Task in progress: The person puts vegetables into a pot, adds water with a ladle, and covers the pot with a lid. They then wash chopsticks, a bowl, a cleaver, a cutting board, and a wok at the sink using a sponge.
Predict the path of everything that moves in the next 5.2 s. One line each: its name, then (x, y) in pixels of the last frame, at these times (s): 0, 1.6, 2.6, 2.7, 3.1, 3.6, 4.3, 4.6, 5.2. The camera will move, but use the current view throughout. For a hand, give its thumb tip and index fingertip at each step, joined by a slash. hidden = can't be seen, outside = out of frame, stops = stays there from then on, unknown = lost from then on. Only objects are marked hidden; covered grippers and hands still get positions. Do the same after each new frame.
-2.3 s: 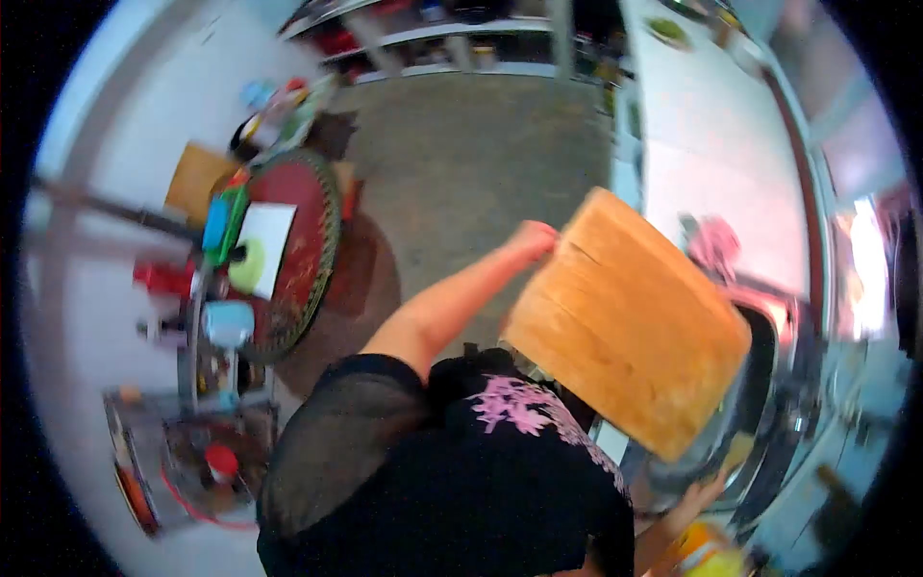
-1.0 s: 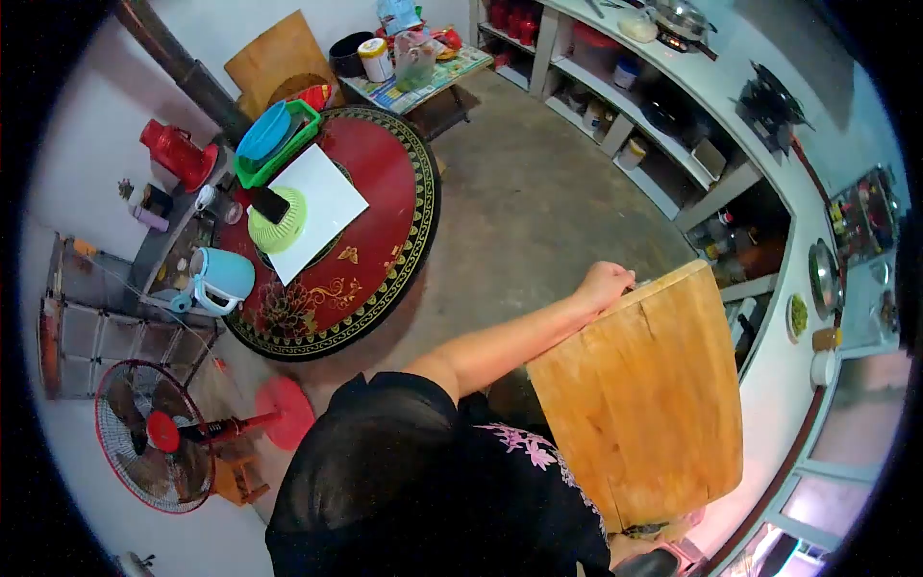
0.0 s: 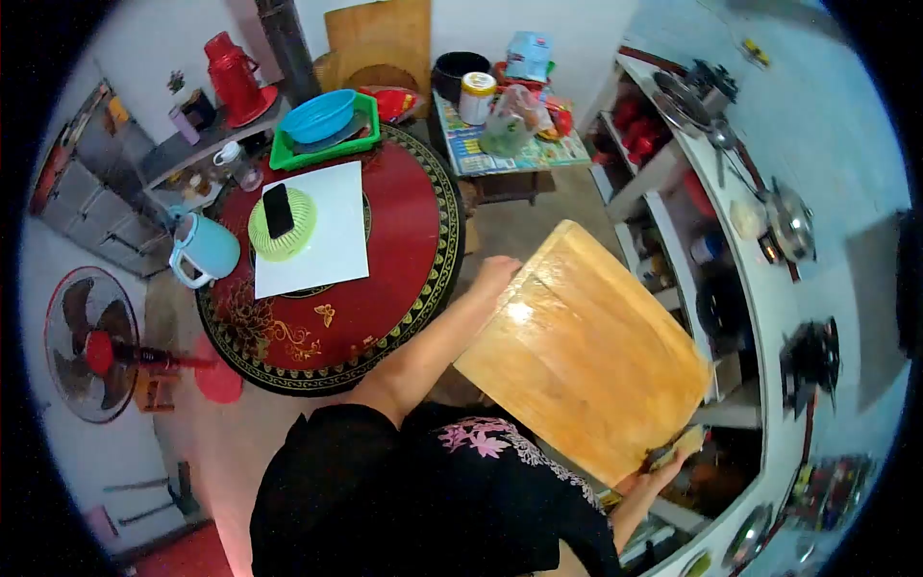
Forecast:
wooden cutting board: (584, 351) (428, 238) hidden hidden hidden (355, 216) stops
yellow sponge with steel wool scourer: (675, 447) hidden (487, 515) (516, 556) outside (770, 500) (831, 348) (837, 344) (833, 401)
black wok with long handle: (826, 356) (826, 356) (826, 356) (826, 356) (826, 356) (826, 356) (831, 356) (832, 356) (835, 417)
long metal spatula: hidden hidden hidden hidden hidden (830, 385) (830, 385) (834, 382) (833, 444)
left hand: (521, 262)/(526, 267) (429, 273)/(432, 279) (660, 513)/(653, 514) (673, 505)/(666, 506) (732, 492)/(728, 495) (808, 375)/(808, 382) (832, 324)/(831, 334) (837, 332)/(836, 332) (830, 388)/(827, 395)
right hand: (683, 449)/(675, 437) (415, 146)/(417, 145) (490, 520)/(486, 514) (520, 558)/(515, 552) outside (771, 504)/(770, 493) (831, 348)/(828, 341) (836, 339)/(833, 332) (833, 387)/(832, 384)

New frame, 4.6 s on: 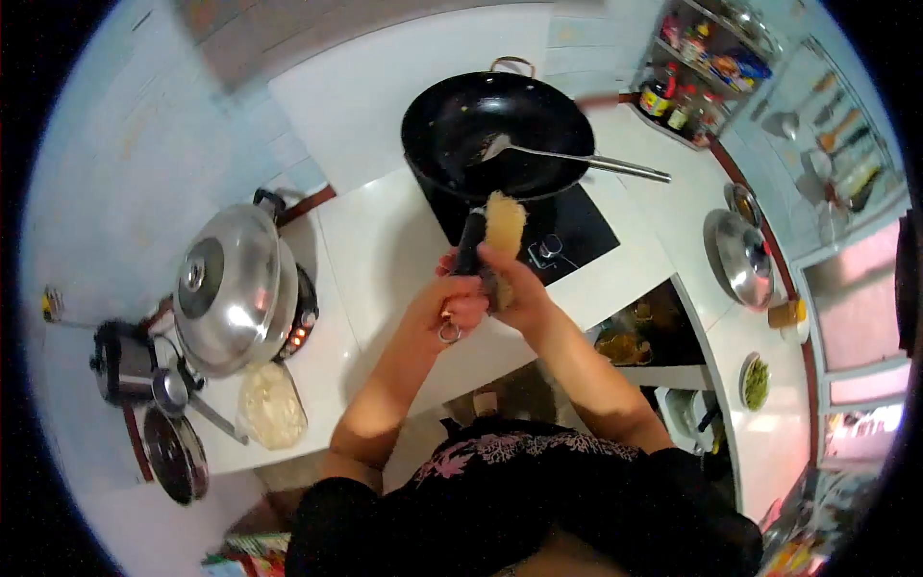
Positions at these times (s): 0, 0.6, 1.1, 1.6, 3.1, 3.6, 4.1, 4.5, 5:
yellow sponge with steel wool scourer: (502, 238) (672, 339) (765, 550) outside (787, 559) (783, 548) (797, 549) (802, 559) hidden
black wok with long handle: (496, 136) (668, 181) (804, 474) (769, 563) (771, 529) stops
long metal spatula: (570, 157) (722, 214) (805, 497) (761, 576) (781, 532) stops
left hand: (472, 272)/(470, 279) (644, 403)/(647, 367) (744, 560)/(735, 567) outside (798, 521)/(789, 530) (772, 550)/(770, 555) (793, 566)/(789, 568) unknown
right hand: (487, 252)/(461, 255) (646, 378)/(632, 355) (753, 557)/(754, 548) (760, 576)/(760, 569) (784, 564)/(784, 558) (781, 552)/(789, 547) (798, 548)/(796, 545) unknown

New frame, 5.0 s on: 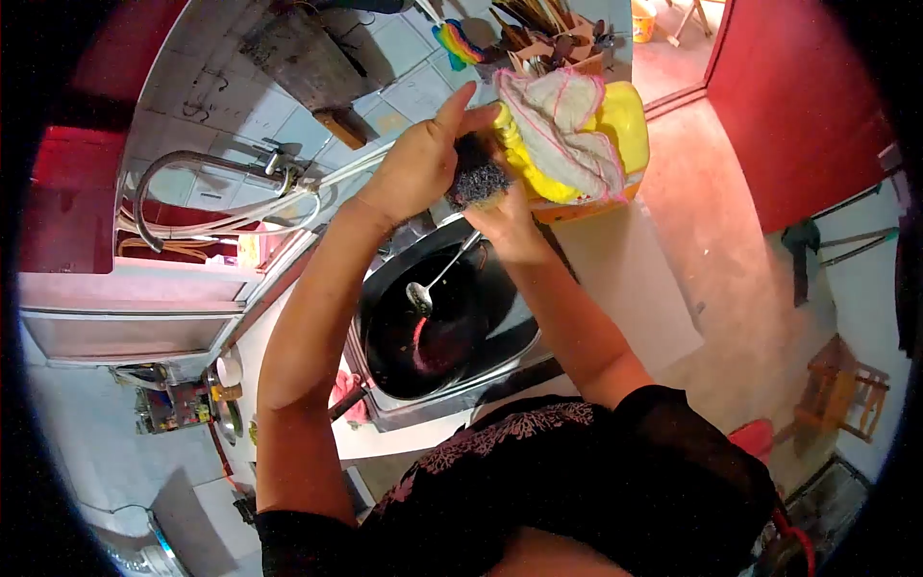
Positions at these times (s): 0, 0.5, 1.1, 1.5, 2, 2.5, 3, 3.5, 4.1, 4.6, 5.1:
yellow sponge with steel wool scourer: (480, 176) (485, 181) (490, 223) (488, 262) (465, 274) (378, 225) (378, 230) (382, 329) (379, 317) (370, 330) (372, 318)
long metal spatula: (453, 261) (453, 261) (440, 274) (467, 274) (411, 346) (407, 373) (413, 362) (426, 356) (429, 360) (411, 364) (405, 373)
left hand: (440, 156)/(480, 86) (449, 162)/(473, 100) (450, 217)/(460, 219) (511, 241)/(520, 238) (397, 374)/(401, 361) (374, 419)/(383, 414) (385, 423)/(396, 427) (401, 422)/(404, 419) (406, 429)/(406, 423) (392, 429)/(404, 429) (382, 429)/(385, 446)
right hand: (503, 146)/(477, 119) (498, 140)/(473, 121) (506, 206)/(476, 210) (504, 251)/(476, 258) (460, 256)/(444, 261) (377, 221)/(351, 213) (387, 232)/(376, 217) (392, 319)/(382, 308) (390, 316)/(383, 303) (379, 325)/(372, 311) (384, 313)/(375, 300)

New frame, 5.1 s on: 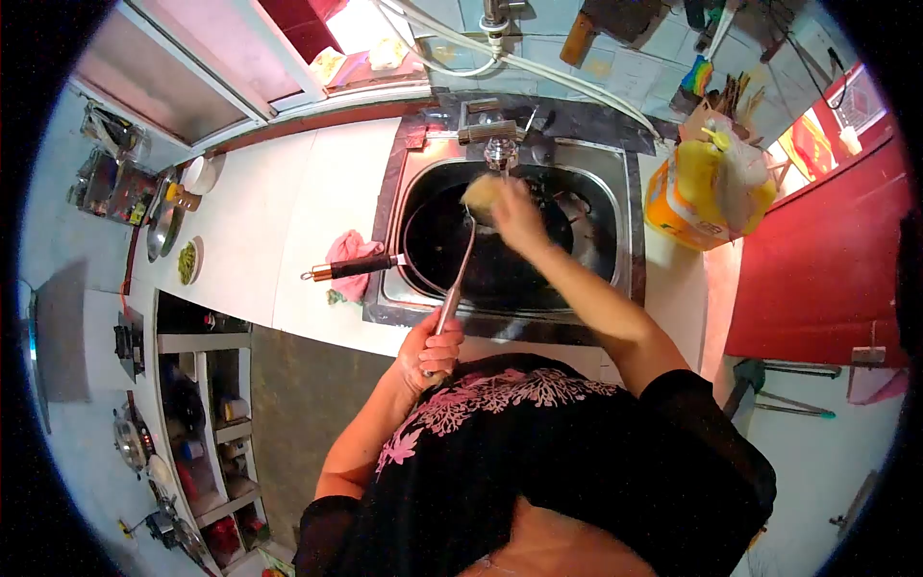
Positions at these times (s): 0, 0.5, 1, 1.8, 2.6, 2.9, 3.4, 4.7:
yellow sponge with steel wool scourer: (483, 195) (481, 186) (491, 197) (499, 201) (492, 230) (484, 209) (474, 221) (484, 220)
long metal spatula: (463, 268) (469, 269) (466, 264) (469, 271) (459, 249) (472, 258) stops
left hand: (441, 309)/(447, 328) (439, 309)/(440, 337) (437, 306)/(439, 333) (440, 309)/(443, 336) (432, 284)/(435, 311) (444, 289)/(446, 318) stops
right hand: (502, 198)/(500, 181) (495, 193)/(488, 179) (500, 202)/(497, 188) (504, 203)/(496, 196) (505, 217)/(500, 212) (504, 204)/(494, 192) (499, 214)/(484, 202) (504, 214)/(493, 203)

